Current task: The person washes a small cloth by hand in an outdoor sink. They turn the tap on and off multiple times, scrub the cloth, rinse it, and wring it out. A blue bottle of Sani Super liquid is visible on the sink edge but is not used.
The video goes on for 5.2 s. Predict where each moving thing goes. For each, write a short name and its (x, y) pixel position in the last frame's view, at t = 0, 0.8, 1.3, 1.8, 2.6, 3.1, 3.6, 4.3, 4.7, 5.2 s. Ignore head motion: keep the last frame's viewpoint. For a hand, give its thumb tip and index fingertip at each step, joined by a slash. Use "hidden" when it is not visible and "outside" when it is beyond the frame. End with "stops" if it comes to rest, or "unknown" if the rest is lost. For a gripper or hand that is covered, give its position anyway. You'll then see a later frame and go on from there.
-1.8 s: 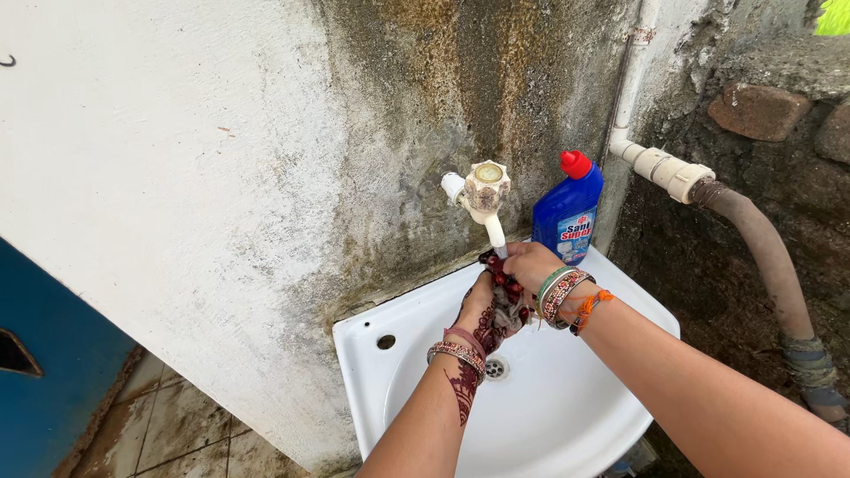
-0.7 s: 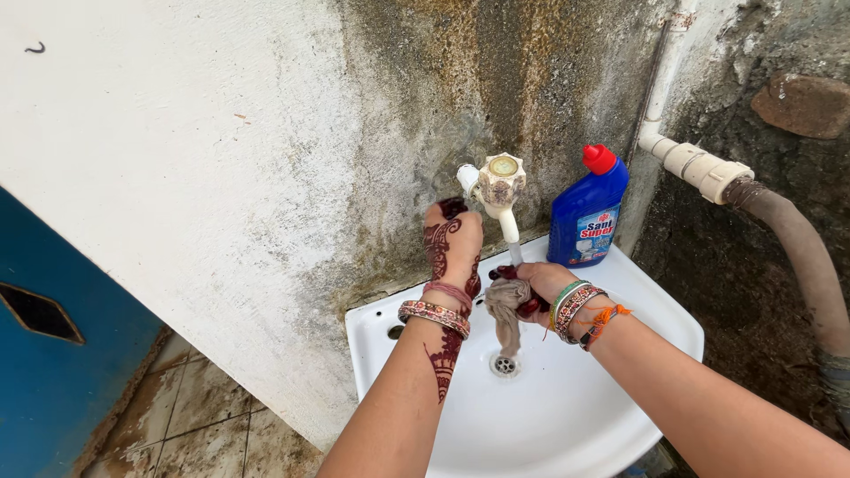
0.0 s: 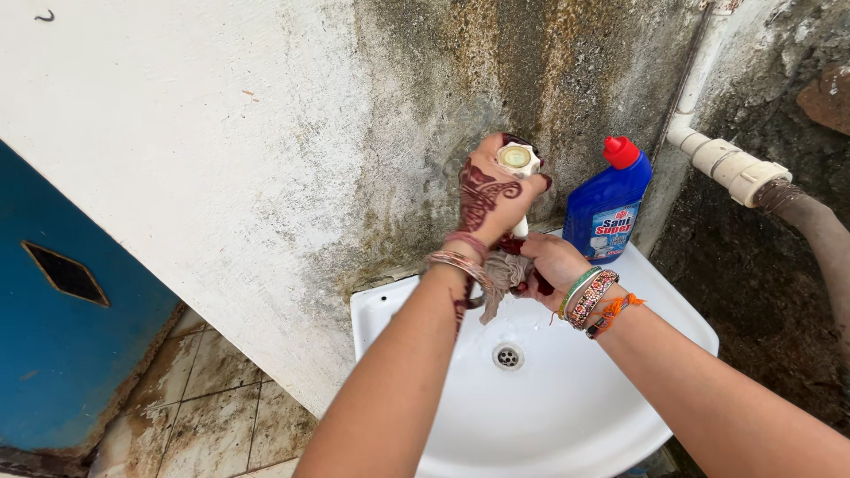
small grey-beige cloth: (502, 278) (509, 276) (460, 297) (375, 306) (367, 318) (366, 357) (395, 423) (618, 422) (558, 445) (616, 370)
cream plastic tap knob: (517, 162) (521, 163) (499, 170) stops
left hand: (542, 180)/(525, 159) (554, 171)/(530, 157) (450, 243)/(447, 226) (355, 316)/(351, 295) (365, 332)/(362, 319) (362, 382)/(357, 359) (395, 449)/(372, 420) (606, 450)/(585, 406) (550, 473)/(540, 437) (609, 398)/(600, 393)
right hand: (521, 246)/(514, 246) (514, 241)/(516, 244) (450, 294)/(458, 286) (393, 321)/(387, 299) (372, 335)/(371, 306) (379, 384)/(374, 347) (416, 446)/(406, 407) (644, 454)/(618, 402) (563, 476)/(568, 440) (627, 382)/(614, 356)

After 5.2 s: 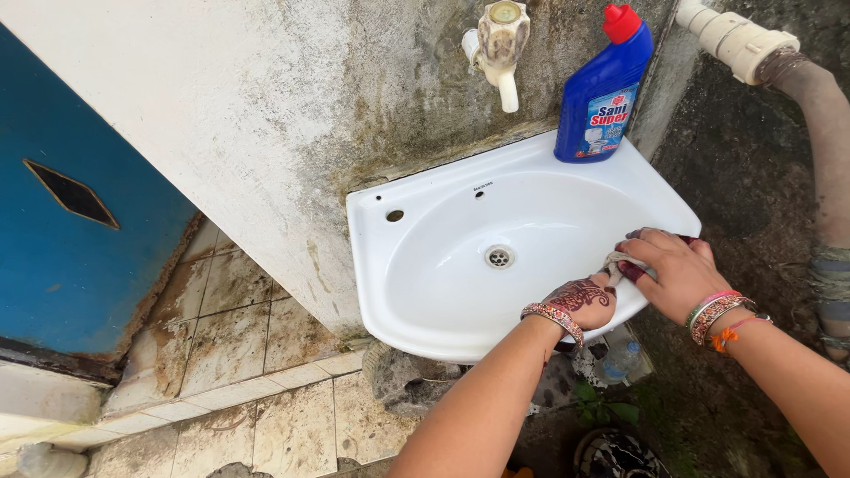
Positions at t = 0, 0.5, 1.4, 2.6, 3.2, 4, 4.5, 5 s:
small grey-beige cloth: (619, 264) (491, 311) (458, 292) (511, 284) (516, 257) (471, 247) (470, 172) (489, 178)
left hand: (610, 291)/(602, 291) (480, 327)/(475, 331) (475, 330)/(466, 305) (522, 334)/(510, 301) (532, 289)/(504, 259) (454, 127)/(431, 141) (526, 42)/(531, 17) (530, 21)/(513, 11)
right hand: (630, 273)/(618, 250) (499, 321)/(484, 301) (479, 316)/(460, 287) (532, 316)/(514, 290) (537, 262)/(511, 244) (489, 240)/(462, 227) (487, 152)/(478, 133) (500, 133)/(499, 134)

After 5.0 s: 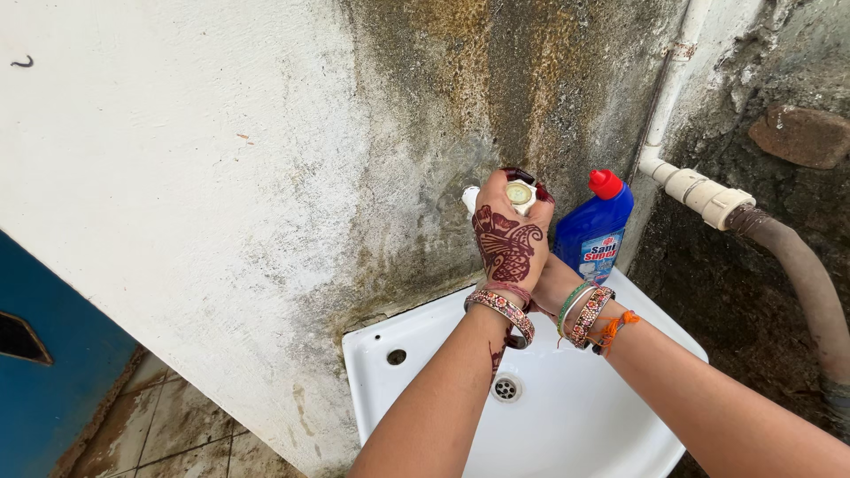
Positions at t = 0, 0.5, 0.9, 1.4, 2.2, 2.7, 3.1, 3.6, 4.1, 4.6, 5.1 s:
small grey-beige cloth: (504, 314) (521, 317) (534, 319) (546, 310) (543, 342) (529, 333) (542, 325) (536, 370) (540, 398) (531, 400) (531, 400)
left hand: (548, 198)/(530, 188) (546, 195)/(523, 187) (533, 245)/(490, 233) (531, 319)/(527, 315) (558, 322)/(535, 291) (542, 331)/(528, 318) (553, 308)/(523, 279) (522, 352)/(517, 338) (513, 336)/(530, 346) (534, 294)/(544, 293) (535, 269)/(545, 272)
right hand: (509, 269)/(506, 266) (519, 279)/(511, 274) (515, 286)/(509, 282) (551, 281)/(535, 248) (536, 280)/(515, 258) (547, 274)/(531, 257) (550, 326)/(540, 278) (534, 368)/(526, 342) (556, 322)/(546, 324) (580, 274)/(568, 270) (547, 163)/(534, 155)

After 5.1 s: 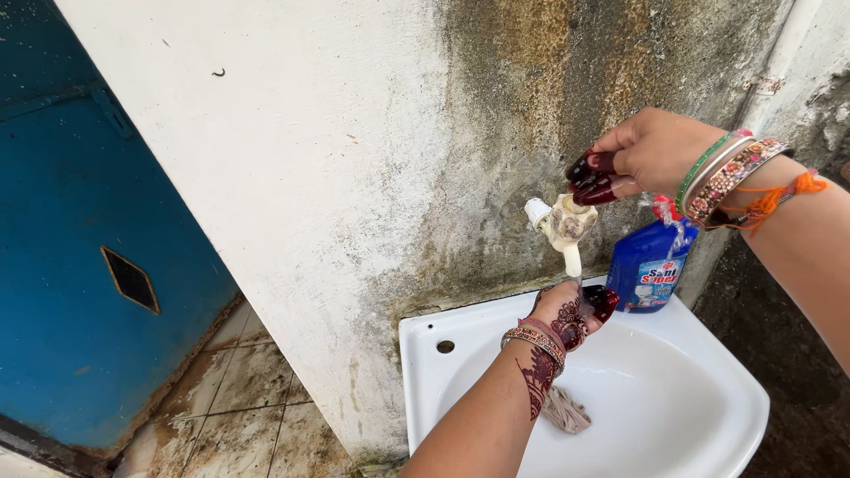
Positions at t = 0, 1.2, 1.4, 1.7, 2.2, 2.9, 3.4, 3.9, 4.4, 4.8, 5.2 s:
small grey-beige cloth: (566, 412) (566, 412) (566, 412) (566, 412) (566, 412) (570, 397) (577, 364) (559, 294) (627, 230) (597, 166) (556, 191)
left hand: (580, 281)/(589, 285) (547, 198)/(554, 205) (561, 191)/(569, 192) (555, 201)/(567, 197) (557, 220)/(561, 212) (574, 394)/(558, 367) (567, 357)/(567, 357) (633, 220)/(565, 198) (596, 219)/(606, 197) (512, 182)/(525, 178) (537, 190)/(555, 196)
right hand: (597, 177)/(587, 169) (629, 171)/(616, 174) (581, 160)/(573, 165) (563, 198)/(555, 189) (599, 203)/(575, 197) (570, 375)/(568, 379) (584, 357)/(575, 367) (598, 266)/(583, 270) (643, 209)/(626, 198) (630, 154)/(610, 123) (558, 199)/(558, 199)

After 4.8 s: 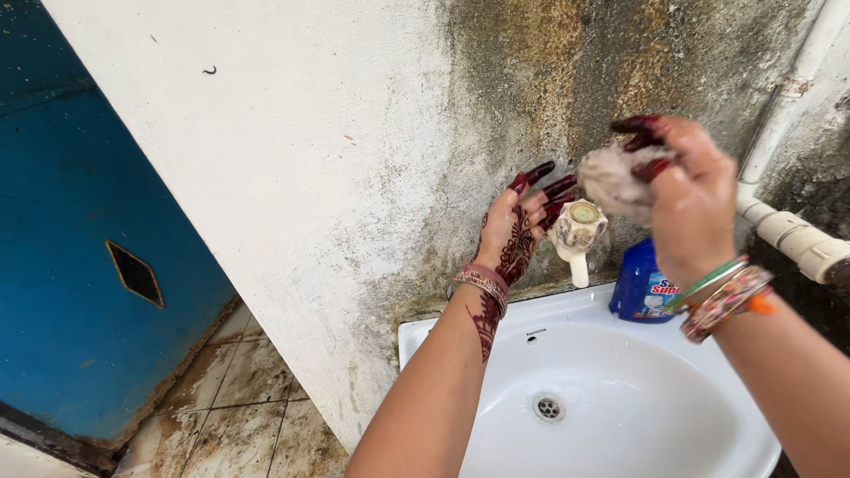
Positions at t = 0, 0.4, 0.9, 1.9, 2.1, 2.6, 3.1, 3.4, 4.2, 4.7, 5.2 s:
small grey-beige cloth: (616, 181) (570, 202) (622, 212) (605, 237) (596, 259) (611, 267) (603, 268) (598, 269) (602, 265) (561, 212) (564, 212)
left hand: (523, 187)/(537, 183) (550, 196)/(569, 203) (600, 212)/(603, 192) (612, 261)/(587, 205) (600, 275)/(561, 219) (556, 277)/(559, 262) (576, 188)/(580, 184) (564, 238)/(574, 227) (553, 282)/(544, 287) (542, 222)/(541, 213) (540, 239)/(543, 225)
right hand: (654, 165)/(632, 130) (572, 208)/(572, 208) (604, 229)/(619, 202) (605, 270)/(623, 229) (601, 294)/(609, 252) (653, 278)/(646, 244) (608, 195)/(593, 187) (609, 247)/(596, 235) (624, 245)/(619, 226) (572, 214)/(566, 201) (575, 206)/(567, 197)

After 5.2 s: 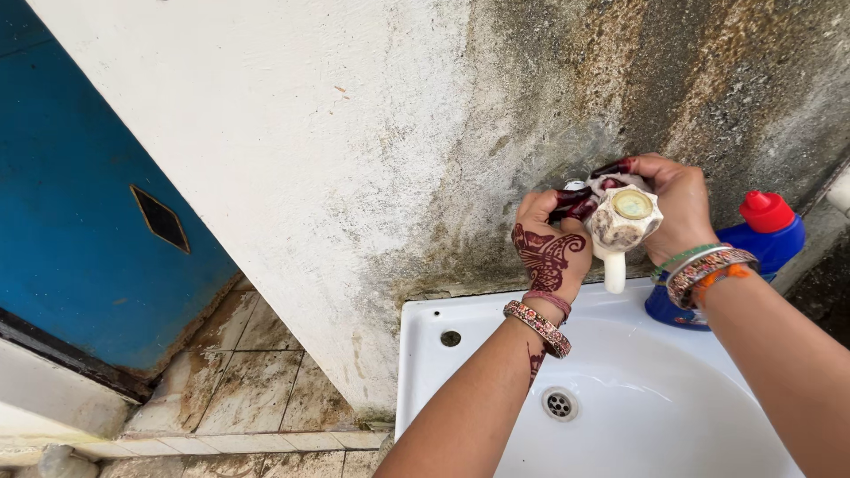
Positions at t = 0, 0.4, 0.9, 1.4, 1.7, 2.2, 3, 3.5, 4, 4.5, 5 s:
small grey-beige cloth: (600, 190) (605, 264) (616, 185) (614, 289) (615, 307) (633, 297) (619, 318) (589, 403) (577, 415) stops
left hand: (567, 219)/(572, 202) (587, 236)/(583, 221) (585, 203)/(589, 186) (591, 243)/(586, 232) (598, 272)/(593, 265) (595, 261)/(590, 255) (587, 311)/(593, 296) (575, 370)/(567, 359) (681, 219)/(682, 195) (663, 206)/(643, 198) (670, 216)/(644, 205)
right hand: (619, 179)/(610, 166) (627, 239)/(619, 207) (618, 206)/(619, 179) (627, 276)/(624, 221) (621, 298)/(610, 244) (637, 275)/(643, 244) (623, 298)/(625, 277) (614, 374)/(604, 356) (618, 270)/(602, 266) (637, 267)/(614, 253) (628, 294)/(613, 281)

